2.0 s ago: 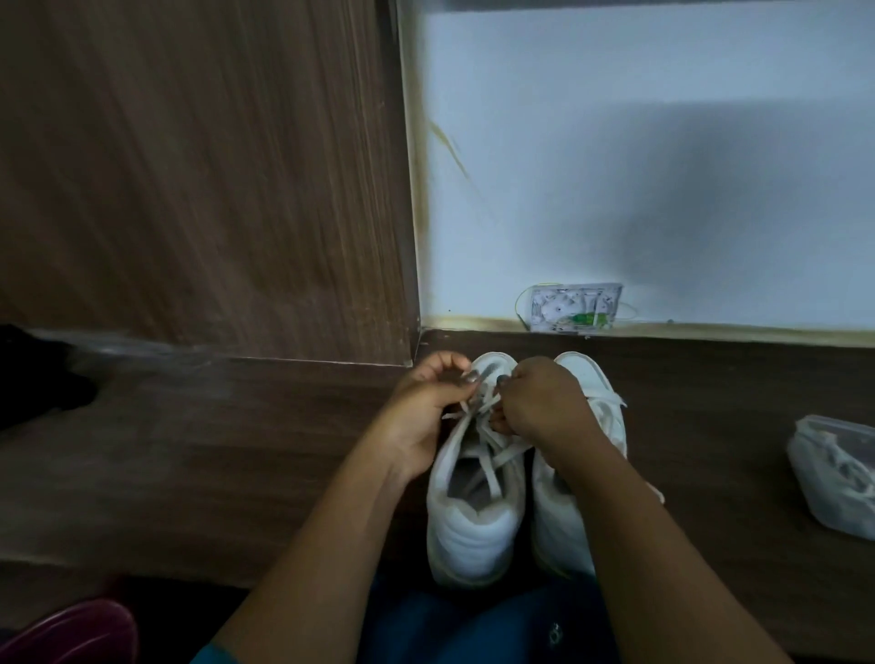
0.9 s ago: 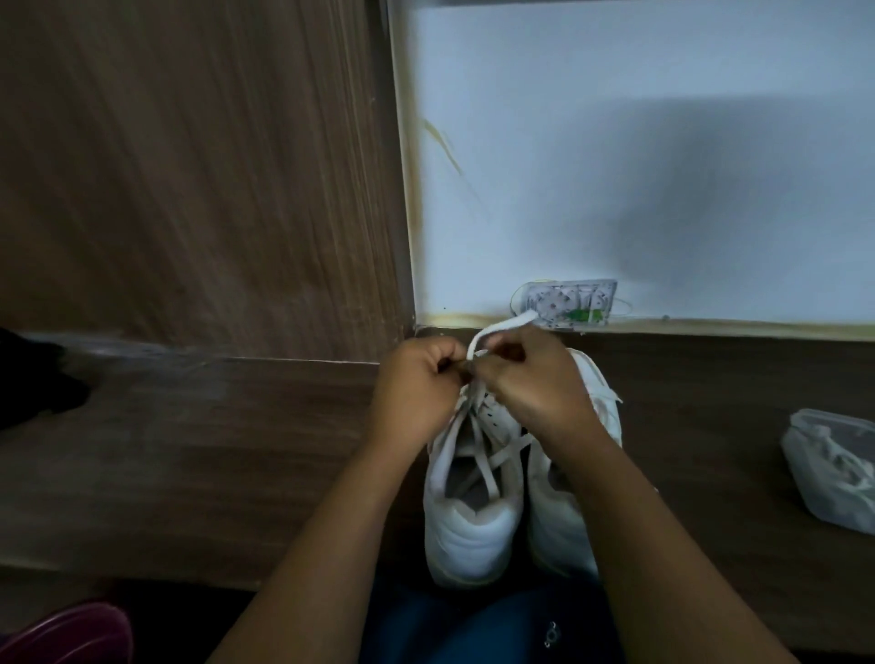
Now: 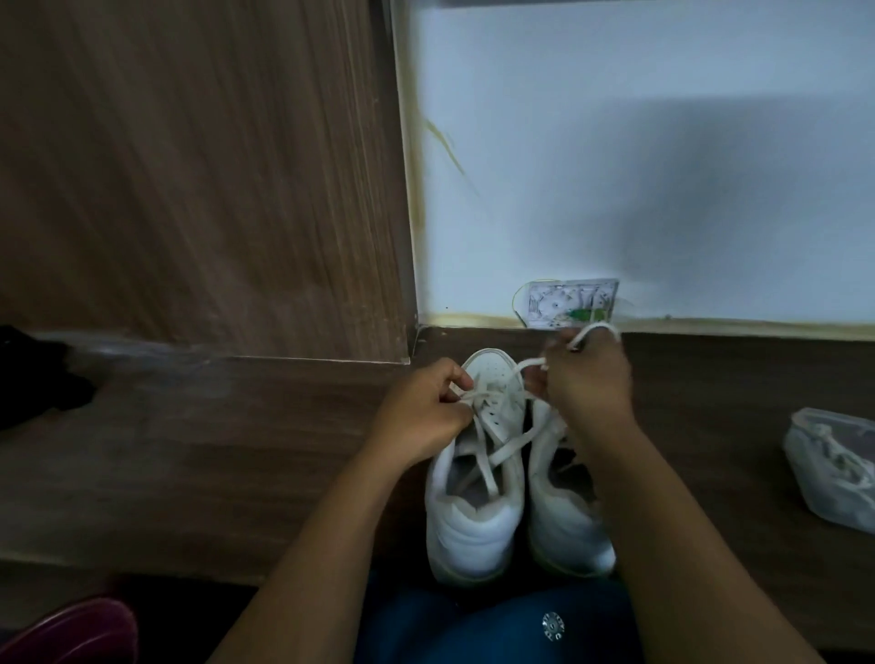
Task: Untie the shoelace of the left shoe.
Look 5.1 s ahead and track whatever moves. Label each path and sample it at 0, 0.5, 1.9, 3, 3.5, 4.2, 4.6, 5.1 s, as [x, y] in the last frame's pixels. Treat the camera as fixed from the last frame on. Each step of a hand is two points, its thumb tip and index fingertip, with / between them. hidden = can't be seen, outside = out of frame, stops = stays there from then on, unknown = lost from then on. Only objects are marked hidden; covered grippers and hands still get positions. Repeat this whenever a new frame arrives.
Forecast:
white shoelace: [496, 405] [481, 422] [482, 432] [487, 410] [486, 403] [499, 380] [482, 401] [485, 411]
left hand: [466, 410]/[480, 392] [461, 365]/[480, 378] [483, 404]/[498, 400] [481, 378]/[494, 364] [488, 359]/[494, 352] [500, 392]/[512, 374] [490, 372]/[512, 351] [462, 386]/[448, 369]
right hand: [551, 332]/[554, 342] [499, 384]/[488, 380] [503, 389]/[501, 394] [500, 352]/[494, 363] [500, 368]/[497, 383] [526, 322]/[511, 324] [510, 341]/[502, 345] [522, 373]/[510, 358]

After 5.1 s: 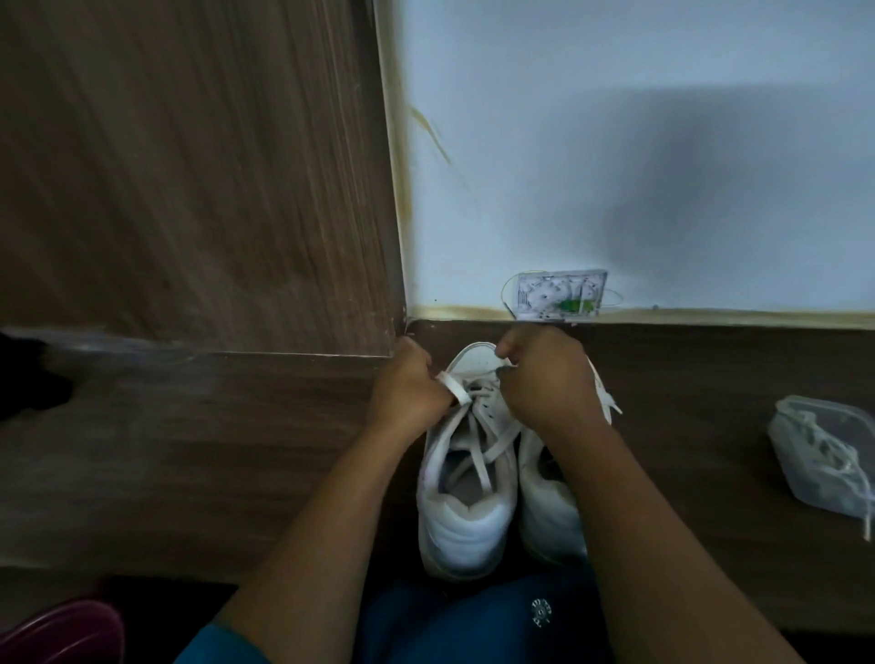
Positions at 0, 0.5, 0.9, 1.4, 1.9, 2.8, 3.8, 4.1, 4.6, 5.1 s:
white shoelace: [473, 404] [470, 414] [470, 414] [466, 379] [466, 360] [445, 370] [458, 381] [467, 382] [474, 394] [474, 398]
left hand: [449, 379]/[435, 361] [463, 402]/[470, 405] [460, 360]/[469, 367] [457, 349]/[466, 357] [442, 330]/[455, 351] [429, 288]/[442, 304] [471, 384]/[461, 362] [462, 387]/[476, 379] [459, 399]/[486, 388] [471, 411]/[481, 403]
right hand: [510, 364]/[498, 350] [485, 382]/[474, 372] [467, 384]/[481, 396] [472, 346]/[459, 353] [468, 341]/[464, 343] [485, 389]/[470, 374] [473, 389]/[472, 379] [474, 387]/[472, 376] [484, 378]/[485, 380] [487, 374]/[490, 378]

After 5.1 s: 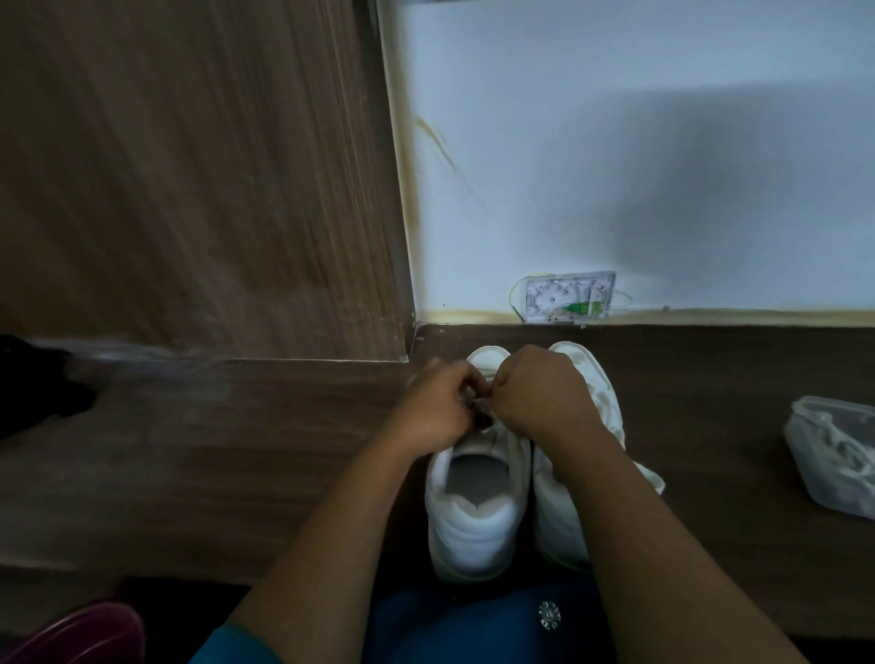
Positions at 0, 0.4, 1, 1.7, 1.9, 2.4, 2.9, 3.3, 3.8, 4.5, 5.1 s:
white shoelace: [483, 401] [479, 382] [473, 362] [471, 353] [459, 356] [473, 362] [472, 377] [445, 402] [486, 390] [465, 392] [464, 396]
left hand: [480, 414]/[490, 406] [469, 397]/[492, 390] [476, 385]/[503, 386] [490, 379]/[502, 373] [459, 345]/[471, 343] [482, 364]/[487, 369] [445, 328]/[454, 364] [434, 363]/[434, 374] [467, 384]/[482, 392] [483, 410]/[471, 391] [454, 407]/[473, 390]
right hand: [495, 377]/[498, 381] [495, 378]/[490, 381] [477, 358]/[474, 353] [487, 328]/[476, 336] [471, 384]/[476, 383] [482, 341]/[467, 334] [481, 381]/[476, 384] [496, 401]/[494, 376] [496, 404]/[490, 385] [480, 400]/[465, 395] [487, 405]/[479, 395]

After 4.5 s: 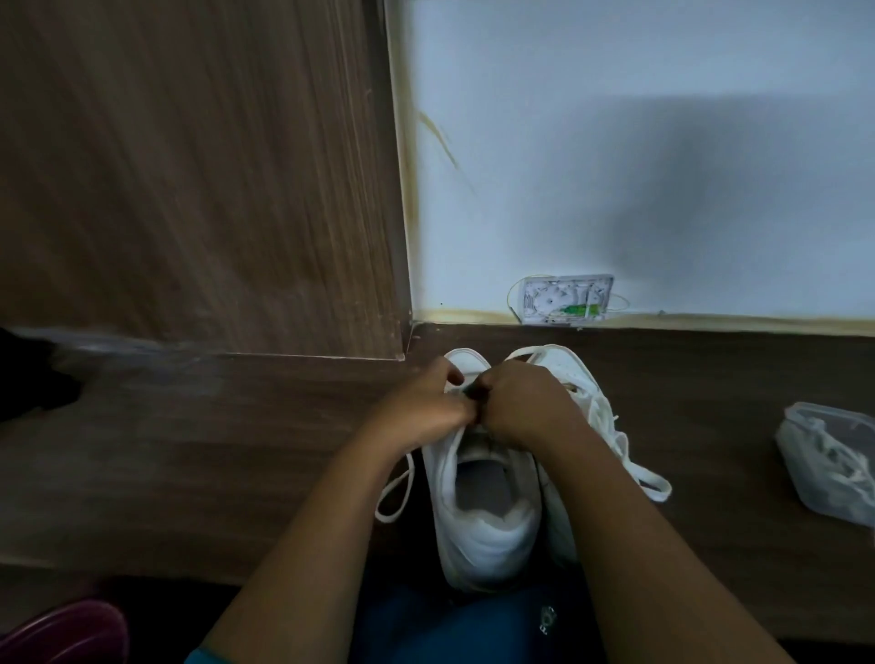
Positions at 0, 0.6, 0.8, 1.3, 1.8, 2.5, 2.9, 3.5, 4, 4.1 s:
white shoelace: [465, 392] [463, 395] [468, 391] [459, 381] [469, 383] [480, 362] [481, 342] [474, 349] [473, 370] [476, 373]
left hand: [483, 410]/[470, 390] [453, 407]/[473, 389] [460, 405]/[471, 408] [478, 350]/[480, 361] [450, 396]/[473, 395] [460, 364]/[479, 364] [477, 321]/[489, 334] [479, 314]/[487, 321] [459, 305]/[471, 322] [457, 338]/[471, 342]
right hand: [479, 400]/[464, 394] [487, 405]/[478, 395] [482, 407]/[477, 396] [480, 395]/[473, 391] [467, 358]/[469, 374] [477, 350]/[480, 367] [464, 376]/[466, 392] [464, 373]/[470, 390] [463, 377]/[471, 393] [462, 355]/[466, 375]

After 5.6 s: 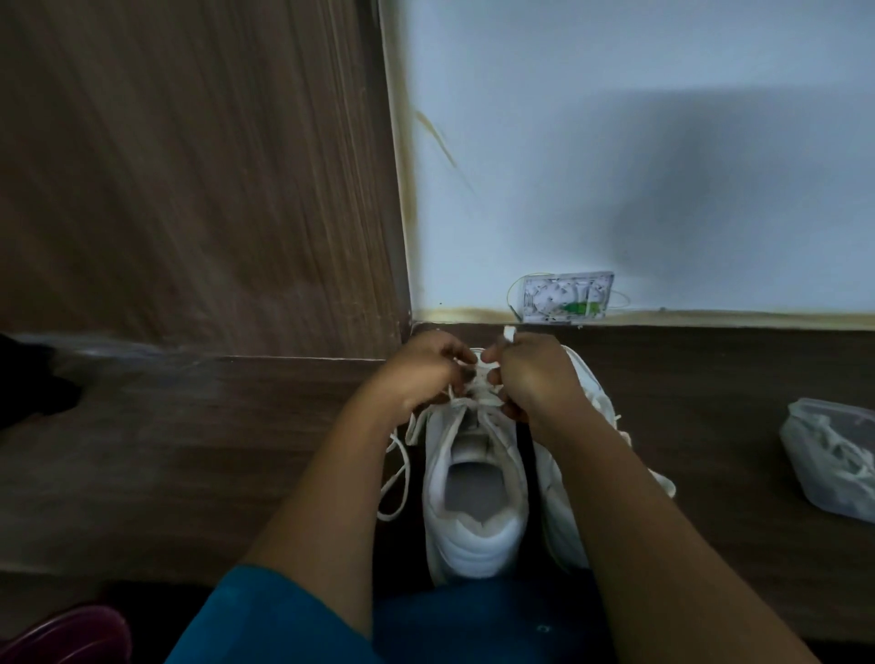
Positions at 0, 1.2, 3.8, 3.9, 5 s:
white shoelace: [480, 381] [477, 364] [440, 375] [437, 392] [467, 400]
left hand: [464, 377]/[474, 366] [472, 350]/[482, 354] [430, 302]/[436, 328] [437, 311]/[455, 357] [465, 379]/[486, 381]
right hand: [493, 354]/[481, 363] [469, 374]/[469, 377] [504, 379]/[503, 378] [507, 382]/[504, 379] [499, 386]/[498, 385]

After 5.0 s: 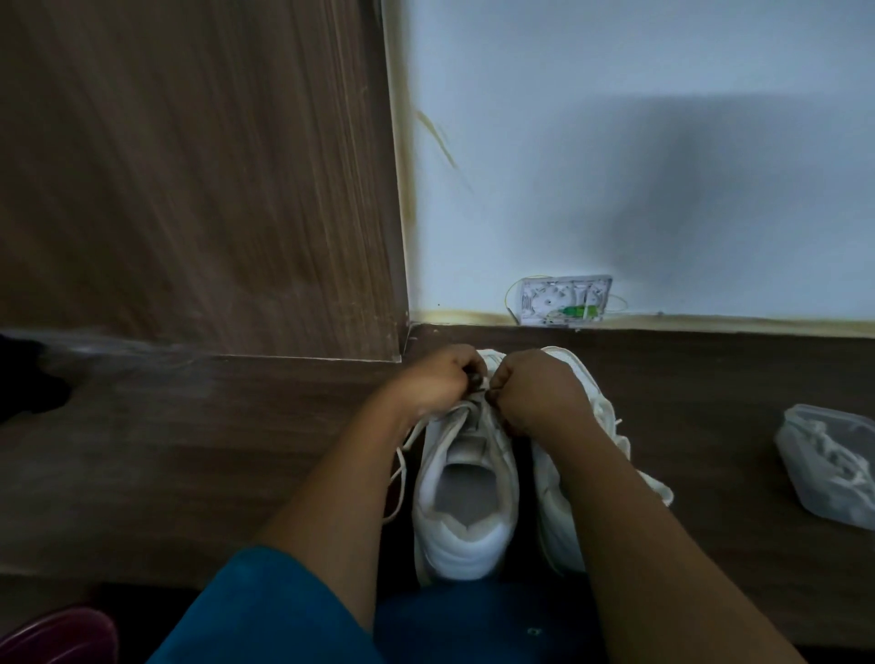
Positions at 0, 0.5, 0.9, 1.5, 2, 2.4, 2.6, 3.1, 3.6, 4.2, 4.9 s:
white shoelace: [465, 403] [484, 383] [492, 352] [491, 337] [498, 338] [480, 336] [472, 339] [463, 391] [465, 381] [453, 381] [454, 382]
left hand: [463, 381]/[484, 384] [488, 360]/[495, 361] [499, 379]/[503, 377] [501, 375]/[511, 361] [481, 376]/[496, 351] [460, 262]/[473, 280] [459, 301]/[468, 298] [465, 398]/[464, 409] [473, 360]/[475, 363] [441, 376]/[458, 352] [478, 345]/[483, 351]
right hand: [497, 389]/[496, 388] [511, 372]/[502, 368] [511, 342]/[503, 343] [525, 306]/[520, 322] [507, 290]/[491, 288] [478, 375]/[478, 383] [511, 343]/[490, 339] [489, 389]/[475, 392] [461, 380]/[472, 385] [457, 372]/[464, 385] [461, 378]/[464, 383]

